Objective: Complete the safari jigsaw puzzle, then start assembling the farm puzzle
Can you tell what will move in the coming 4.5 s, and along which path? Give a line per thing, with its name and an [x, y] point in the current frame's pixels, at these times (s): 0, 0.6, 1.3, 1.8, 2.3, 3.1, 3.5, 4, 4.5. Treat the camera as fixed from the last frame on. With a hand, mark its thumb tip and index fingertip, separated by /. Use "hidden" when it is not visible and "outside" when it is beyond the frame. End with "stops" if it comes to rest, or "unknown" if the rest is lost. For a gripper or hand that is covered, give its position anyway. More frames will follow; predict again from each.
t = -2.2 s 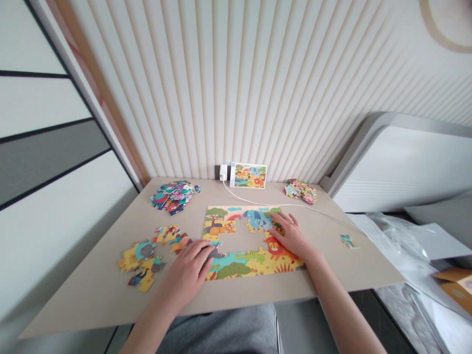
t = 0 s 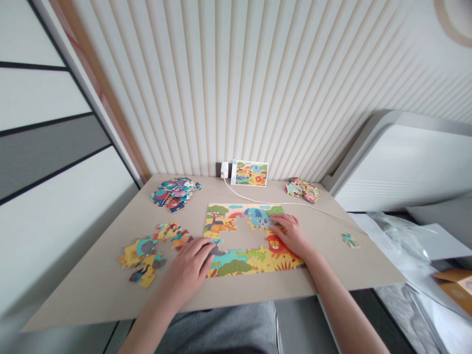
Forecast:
yellow, grey and teal puzzle piece: [145, 247] [145, 247] [145, 247] [145, 247] [145, 247] [145, 247] [145, 247] [141, 248] [117, 242]
left hand: [211, 256]/[217, 247] [211, 256]/[217, 247] [211, 256]/[218, 246] [209, 254]/[213, 244] [209, 254]/[212, 243] [206, 261]/[212, 246] [144, 273]/[138, 248] [136, 264]/[130, 244] [111, 251]/[97, 241]
right hand: [273, 227]/[269, 221] [272, 229]/[262, 226] [290, 229]/[285, 236] [294, 230]/[289, 236] [341, 236]/[344, 232] [335, 236]/[340, 232] [333, 237]/[335, 229] [332, 238]/[333, 232] [331, 239]/[333, 233]

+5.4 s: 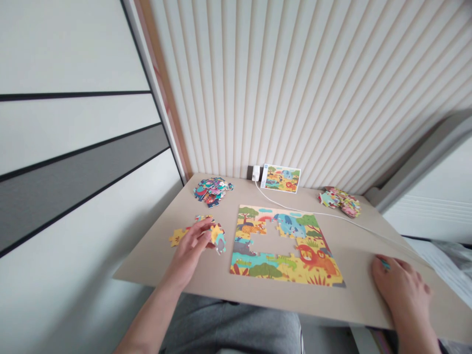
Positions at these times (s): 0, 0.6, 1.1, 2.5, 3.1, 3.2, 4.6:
yellow, grey and teal puzzle piece: [218, 237] [254, 239] [255, 244] [258, 246] hidden hidden [258, 247]
teal and green puzzle piece: [386, 265] [386, 265] [386, 265] [386, 265] [386, 265] [386, 265] [376, 259]
left hand: [210, 231]/[212, 221] [252, 234]/[253, 227] [251, 251]/[257, 239] [252, 246]/[256, 238] [261, 259]/[270, 249] [260, 259]/[269, 251] [195, 260]/[191, 244]
right hand: [378, 260]/[378, 258] [376, 261]/[378, 257] [377, 261]/[377, 257] [377, 261]/[377, 257] [378, 262]/[378, 258] [378, 262]/[378, 258] [366, 256]/[374, 249]

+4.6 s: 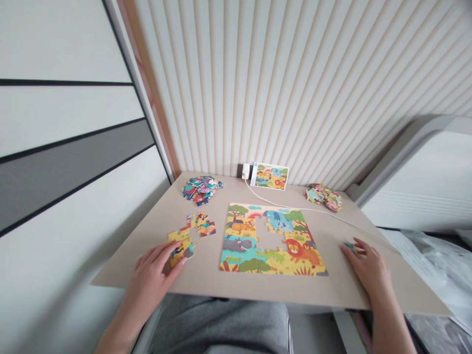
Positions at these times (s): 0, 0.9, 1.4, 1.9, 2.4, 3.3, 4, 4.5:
left hand: [184, 259]/[180, 244] [182, 262]/[180, 247] [189, 264]/[187, 250] [224, 253]/[230, 241] [255, 254]/[259, 238] [176, 251]/[171, 231] [172, 250]/[169, 234] [168, 243]/[164, 226]

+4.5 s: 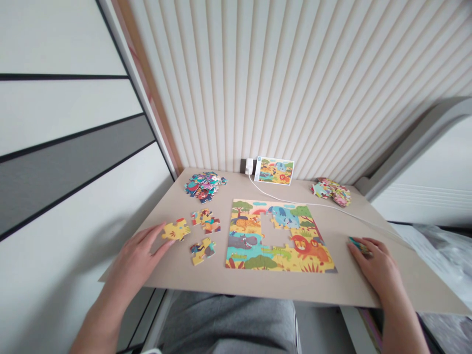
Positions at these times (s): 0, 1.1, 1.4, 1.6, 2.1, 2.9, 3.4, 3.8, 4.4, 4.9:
yellow and navy puzzle piece: [202, 251] [201, 250] [202, 249] [209, 247] [266, 246] [269, 237] [269, 235] stops
mostly yellow puzzle piece: [176, 230] [185, 235] stops
left hand: [172, 241]/[168, 225] [197, 257]/[196, 235] [200, 258]/[202, 240] [204, 256]/[209, 236] [258, 243]/[275, 236] [264, 247]/[272, 233] [265, 243]/[273, 229] [267, 258]/[273, 252] [268, 263]/[277, 252] [267, 265]/[274, 260]

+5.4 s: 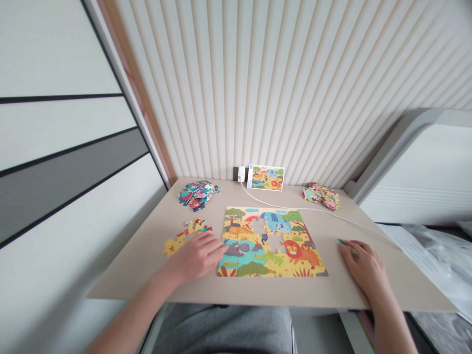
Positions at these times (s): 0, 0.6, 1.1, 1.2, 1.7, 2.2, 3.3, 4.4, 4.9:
yellow, pink and brown puzzle piece: [195, 225] [195, 225] [195, 225] [195, 222] [197, 219] [254, 215] [256, 226] stops
left hand: [219, 253]/[227, 251] [191, 243]/[192, 228] [193, 232]/[194, 217] [195, 230]/[197, 218] [194, 220]/[200, 213] [253, 217]/[263, 210] [257, 232]/[261, 222] stops

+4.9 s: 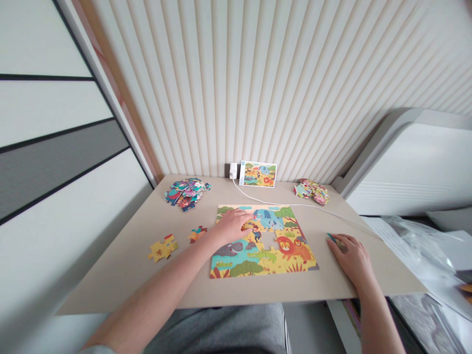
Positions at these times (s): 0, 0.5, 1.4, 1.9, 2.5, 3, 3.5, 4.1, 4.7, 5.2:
left hand: [251, 229]/[256, 221] [251, 234]/[255, 220] [231, 272]/[238, 257] [224, 273]/[234, 261] [224, 273]/[233, 260] [224, 273]/[233, 260] [206, 256]/[211, 242] [186, 240]/[187, 230] [161, 258]/[156, 244] [164, 256]/[158, 244]
right hand: [330, 242]/[332, 237] [329, 242]/[331, 233] [327, 242]/[329, 234] [338, 243]/[334, 237] [337, 248]/[332, 249] [337, 249]/[331, 249] [349, 247]/[342, 247] [347, 247]/[339, 246] stops

